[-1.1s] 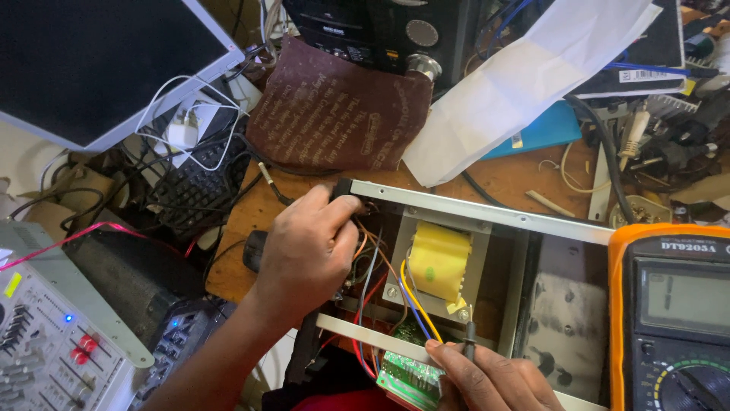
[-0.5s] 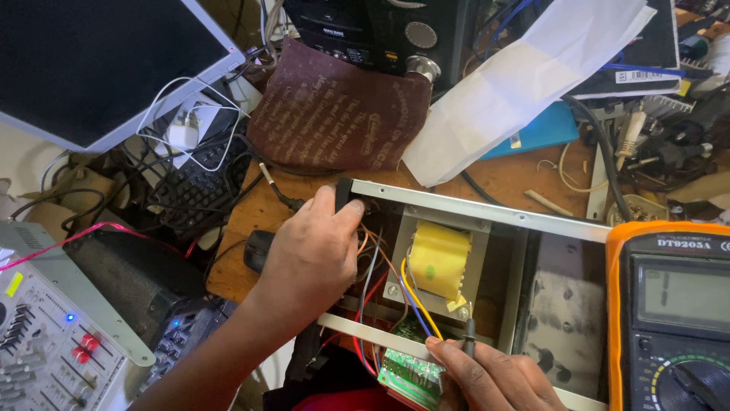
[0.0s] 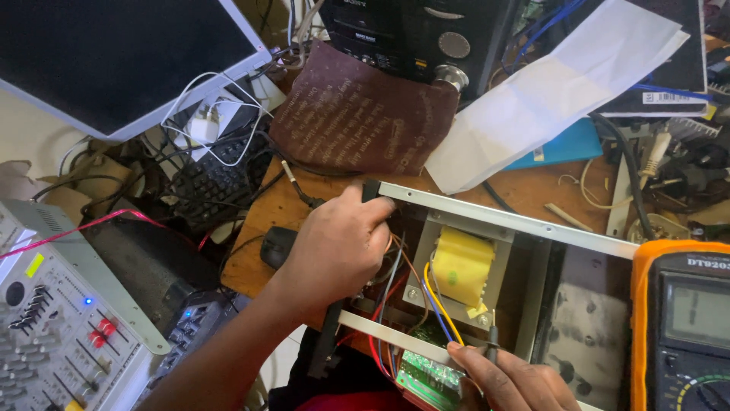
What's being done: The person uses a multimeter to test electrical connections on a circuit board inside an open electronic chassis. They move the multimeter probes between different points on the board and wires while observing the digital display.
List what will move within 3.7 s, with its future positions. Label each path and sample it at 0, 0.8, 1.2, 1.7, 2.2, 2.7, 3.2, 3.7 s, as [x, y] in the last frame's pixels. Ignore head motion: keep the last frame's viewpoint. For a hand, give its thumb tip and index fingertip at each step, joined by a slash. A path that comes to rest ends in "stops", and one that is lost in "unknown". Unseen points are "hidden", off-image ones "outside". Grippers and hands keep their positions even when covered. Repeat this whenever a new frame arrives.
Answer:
black multimeter probe: [492, 351] [499, 345] [502, 347] [494, 353] [492, 351] [495, 358] [493, 376] [489, 385]
thin brown wire: [411, 267] [411, 267] [411, 267] [411, 267] [411, 267] [398, 284] [383, 304] [365, 328]
left hand: [378, 226]/[371, 232] [360, 215]/[360, 172] [371, 221]/[384, 199] [379, 228]/[378, 227] [381, 229]/[371, 234] [390, 280]/[418, 262] [390, 301]/[420, 302] [348, 314]/[348, 336]
right hand: [473, 368]/[460, 343] [486, 375]/[463, 346] [472, 382]/[460, 345] [460, 383]/[454, 347] [475, 374]/[458, 345] [488, 401]/[463, 349] [474, 380]/[456, 358] [467, 384]/[453, 366]

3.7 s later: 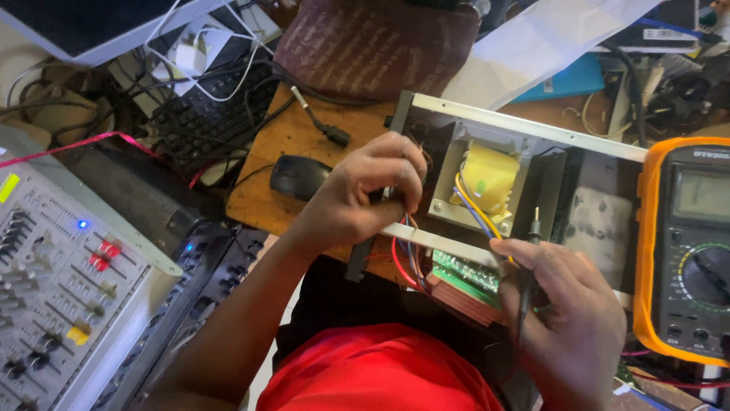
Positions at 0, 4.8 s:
black multimeter probe: [529, 260] [496, 265]
thin brown wire: [411, 220] [430, 186]
left hand: [399, 202]/[407, 215] [434, 133]/[442, 126]
right hand: [506, 265]/[496, 248] [480, 286]/[463, 269]

